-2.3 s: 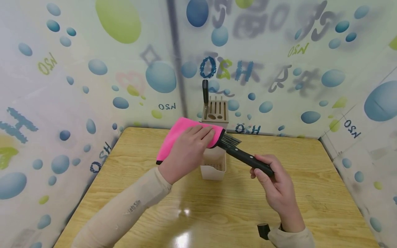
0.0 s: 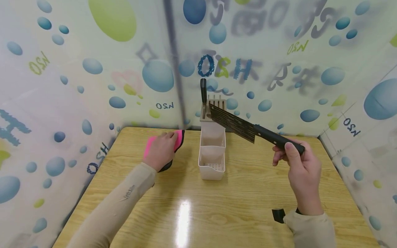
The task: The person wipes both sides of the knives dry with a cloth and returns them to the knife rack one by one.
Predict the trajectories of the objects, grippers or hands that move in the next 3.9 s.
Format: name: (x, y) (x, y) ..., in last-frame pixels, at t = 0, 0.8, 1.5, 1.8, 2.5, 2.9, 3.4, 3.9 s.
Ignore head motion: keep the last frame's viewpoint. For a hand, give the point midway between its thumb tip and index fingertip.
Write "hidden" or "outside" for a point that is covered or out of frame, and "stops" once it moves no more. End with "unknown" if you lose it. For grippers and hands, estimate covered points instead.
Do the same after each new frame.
pink cloth with black trim: (164, 147) (168, 153) (173, 155) (174, 156) (170, 157) stops
black-handled cleaver with patterned blade: (250, 130) (256, 120) (259, 112) (259, 109) (256, 102) (256, 98) (251, 96) (247, 95)
left hand: (171, 142) (174, 149) (176, 145) (179, 141) (198, 144) stops
right hand: (281, 144) (286, 128) (287, 115) (286, 110) (280, 99) (279, 92) (272, 87) (265, 84)

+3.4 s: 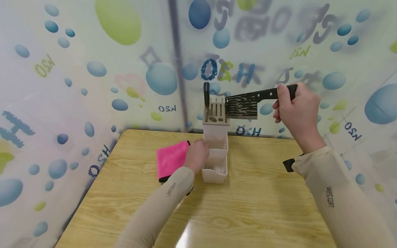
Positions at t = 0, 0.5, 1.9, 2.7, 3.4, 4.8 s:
black-handled cleaver with patterned blade: (255, 100) (251, 99) (240, 98) (235, 100) (232, 103) (227, 108)
right hand: (276, 90) (269, 88) (255, 81) (243, 80) (238, 85) (233, 82)

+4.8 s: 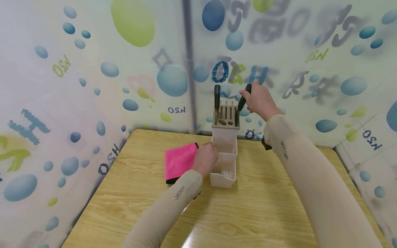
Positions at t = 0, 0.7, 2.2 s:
right hand: (245, 85) (239, 94) (237, 101)

